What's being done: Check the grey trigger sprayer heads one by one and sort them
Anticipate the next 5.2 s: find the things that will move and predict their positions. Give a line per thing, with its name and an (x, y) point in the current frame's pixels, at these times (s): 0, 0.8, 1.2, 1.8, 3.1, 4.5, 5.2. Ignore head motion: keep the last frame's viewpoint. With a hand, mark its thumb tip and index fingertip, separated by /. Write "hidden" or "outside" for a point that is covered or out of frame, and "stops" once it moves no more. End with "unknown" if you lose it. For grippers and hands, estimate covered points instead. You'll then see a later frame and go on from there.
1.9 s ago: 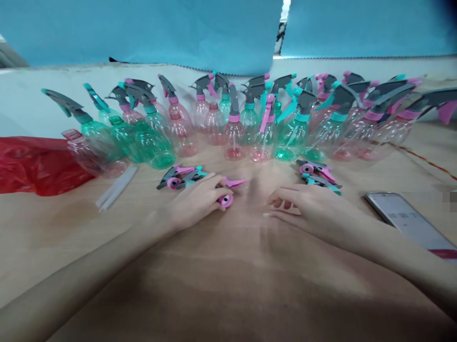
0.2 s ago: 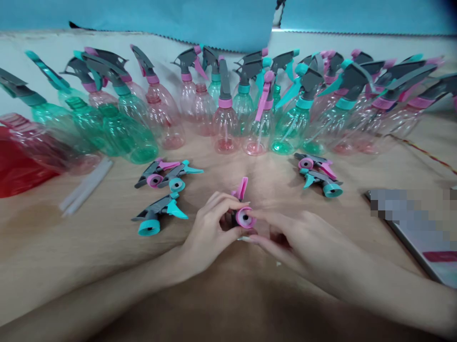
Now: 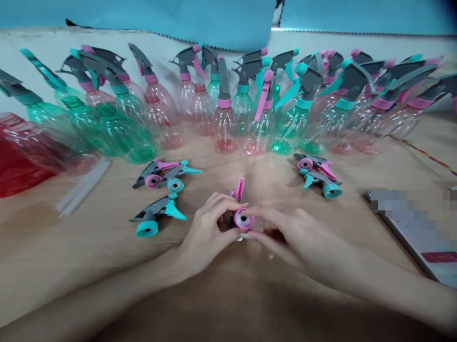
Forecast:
left hand: (250, 228)/(248, 218) (249, 231)/(255, 219) (249, 231)/(254, 219) (255, 234)/(252, 225) (253, 232)/(257, 214) (254, 231)/(257, 213) (245, 229)/(252, 216)
right hand: (252, 236)/(242, 221) (252, 236)/(251, 239) (248, 238)/(252, 235) (254, 219)/(249, 212) (266, 226)/(256, 215) (260, 222)/(251, 192) (254, 224)/(254, 184)

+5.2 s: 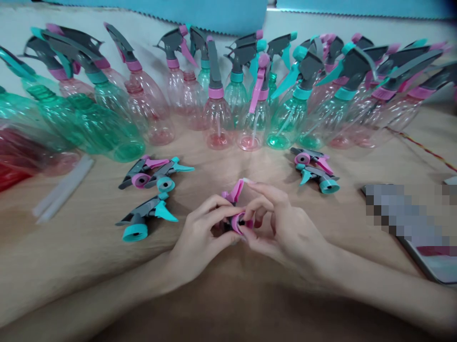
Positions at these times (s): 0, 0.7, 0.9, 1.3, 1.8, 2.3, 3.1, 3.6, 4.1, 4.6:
grey sprayer head with pink collar and trigger: (236, 217) (240, 217) (243, 218) (267, 218) (362, 227) (350, 209) hidden hidden (322, 197) (322, 197)
grey sprayer head with teal collar and trigger: (144, 215) (144, 215) (144, 215) (144, 215) (144, 215) (144, 215) (139, 222) (174, 240) (227, 211) (223, 208)
left hand: (240, 230)/(247, 217) (242, 229)/(249, 214) (245, 230)/(250, 212) (262, 234)/(265, 214) (341, 244)/(347, 224) (314, 218)/(322, 199) (118, 234)/(131, 219) (177, 251)/(176, 243) (244, 227)/(224, 213) (236, 223)/(223, 211)
right hand: (249, 226)/(248, 184) (248, 226)/(240, 198) (254, 227)/(247, 205) (312, 192)/(301, 171) (370, 190)/(349, 169) (365, 194)/(355, 174) unknown

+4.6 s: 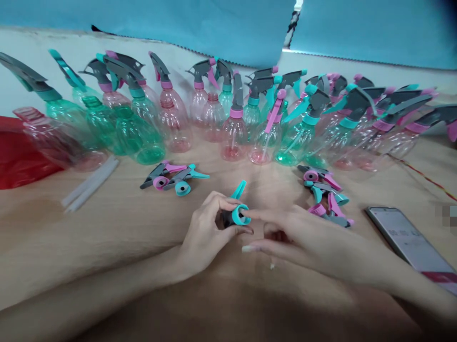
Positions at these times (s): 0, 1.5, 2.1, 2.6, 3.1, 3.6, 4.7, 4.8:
grey sprayer head with teal collar and trigger: (236, 213) (240, 217) stops
left hand: (248, 228)/(237, 216) (244, 230)/(238, 224) (245, 238)/(243, 232) (251, 236)/(243, 223) (252, 238)/(246, 222) (253, 239)/(247, 222) (248, 236)/(243, 223) (246, 234)/(243, 223)
right hand: (253, 245)/(241, 230) (249, 233)/(235, 219) (245, 242)/(240, 239) (257, 227)/(259, 225) (253, 230)/(261, 231) (261, 219)/(264, 213) (257, 232)/(251, 218) (256, 231)/(249, 217)

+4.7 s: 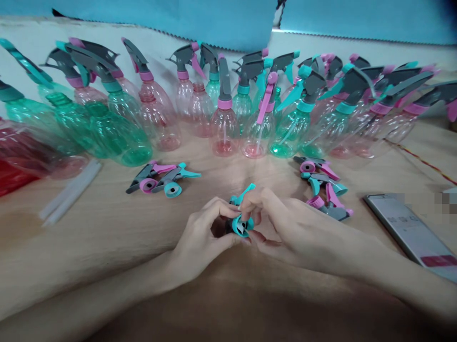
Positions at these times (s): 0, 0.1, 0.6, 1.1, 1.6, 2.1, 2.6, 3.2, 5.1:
grey sprayer head with teal collar and trigger: (174, 180) (174, 180) (174, 180) (174, 180) (174, 180) (174, 180) (174, 180) (174, 180) (171, 190)
left hand: (245, 237)/(238, 224) (242, 235)/(238, 224) (247, 240)/(239, 224) (249, 241)/(241, 222) (249, 239)/(241, 222) (248, 239)/(241, 220) (247, 238)/(239, 221) (239, 228)/(238, 213) (179, 193)/(180, 189)
right hand: (253, 234)/(246, 219) (252, 233)/(244, 219) (255, 235)/(253, 224) (259, 227)/(254, 214) (258, 232)/(251, 212) (258, 227)/(248, 209) (256, 227)/(245, 217) (249, 226)/(244, 218) (267, 227)/(279, 228)

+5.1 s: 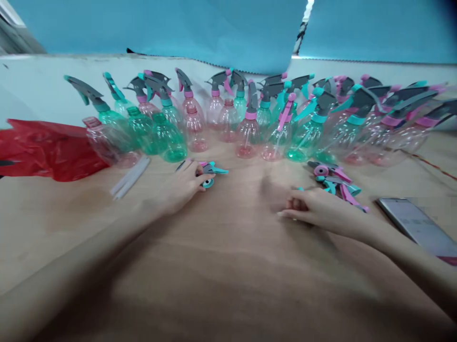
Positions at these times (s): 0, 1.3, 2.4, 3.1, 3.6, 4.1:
grey sprayer head with teal collar and trigger: (207, 177) (246, 196) (253, 206) (254, 206) (250, 196) (250, 198)
left hand: (213, 180)/(213, 178) (257, 211)/(257, 194) (263, 226)/(262, 219) (265, 229)/(262, 221) (256, 218)/(259, 199) (258, 223)/(257, 205)
right hand: (283, 213)/(294, 216) (259, 209)/(251, 211) (260, 214)/(256, 215) (263, 214)/(261, 221) (267, 200)/(264, 205) (263, 207)/(259, 208)

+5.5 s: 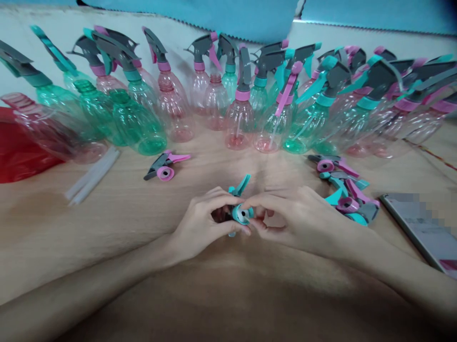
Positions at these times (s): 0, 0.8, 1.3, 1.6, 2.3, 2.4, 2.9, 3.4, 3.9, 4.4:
grey sprayer head with teal collar and trigger: (239, 212) (238, 213) (235, 210) (236, 207) (241, 204) (246, 200) (326, 194) (333, 207) stops
grey sprayer head with pink collar and trigger: (164, 166) (164, 166) (164, 166) (164, 166) (164, 166) (164, 166) (164, 166) (164, 166) (161, 173) (228, 200)
left hand: (252, 228)/(250, 210) (253, 231)/(250, 210) (253, 226)/(243, 210) (251, 227)/(243, 204) (248, 219)/(249, 200) (250, 214)/(255, 195) (327, 205)/(344, 189) (231, 170)/(242, 165) (167, 184)/(175, 168) (241, 215)/(235, 197)
right hand: (254, 222)/(244, 214) (254, 223)/(255, 216) (248, 219)/(243, 218) (256, 200)/(282, 219) (288, 220)/(246, 188) (307, 226)/(261, 196) (370, 252)/(323, 218) (350, 239)/(311, 202) (249, 228)/(219, 205) (257, 215)/(241, 211)

